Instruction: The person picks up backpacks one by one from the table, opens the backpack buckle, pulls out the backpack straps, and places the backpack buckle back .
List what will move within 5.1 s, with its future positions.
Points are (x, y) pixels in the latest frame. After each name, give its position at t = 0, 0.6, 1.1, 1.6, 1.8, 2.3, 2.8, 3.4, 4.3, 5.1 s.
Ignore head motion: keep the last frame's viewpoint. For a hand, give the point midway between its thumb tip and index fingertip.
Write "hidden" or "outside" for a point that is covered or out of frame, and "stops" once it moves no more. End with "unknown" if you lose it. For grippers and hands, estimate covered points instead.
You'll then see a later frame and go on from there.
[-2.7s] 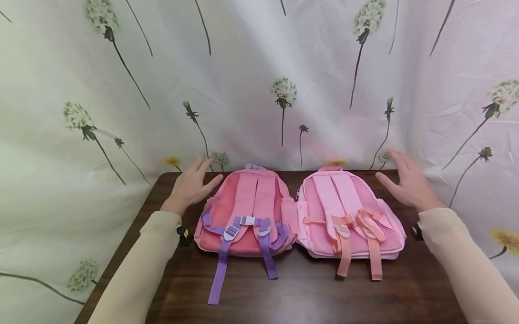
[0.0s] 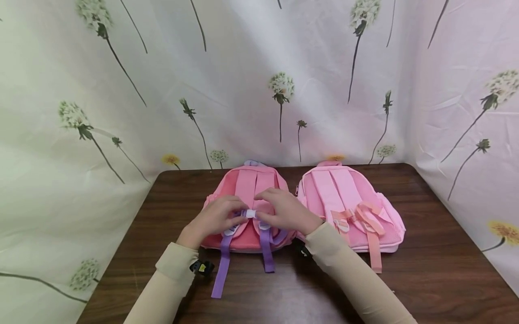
left hand: (238, 217) (240, 211) (240, 211) (240, 210) (240, 208) (239, 206) (235, 203) (234, 197) stops
right hand: (245, 207) (243, 211) (245, 210) (244, 208) (244, 207) (246, 206) (248, 206) (249, 207) (239, 201) (241, 194)

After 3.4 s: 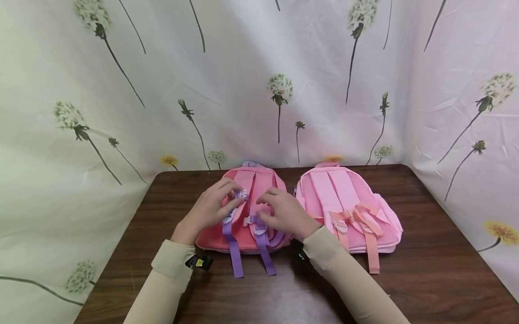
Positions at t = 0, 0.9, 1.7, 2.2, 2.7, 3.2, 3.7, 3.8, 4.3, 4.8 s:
right hand: (247, 208) (237, 202) (239, 195) (244, 199) (244, 200) (246, 202) (246, 202) (245, 202) (242, 202) (241, 203)

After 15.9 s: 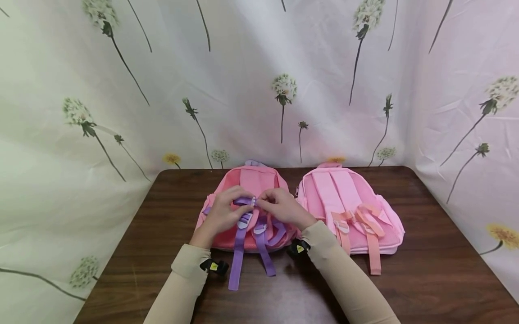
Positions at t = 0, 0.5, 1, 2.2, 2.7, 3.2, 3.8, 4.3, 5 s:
left hand: (244, 202) (245, 203) (243, 202) (242, 201) (240, 200) (237, 199) (235, 197) (232, 192) (233, 190)
right hand: (246, 205) (247, 205) (247, 204) (244, 202) (246, 201) (247, 201) (247, 199) (245, 195) (246, 194)

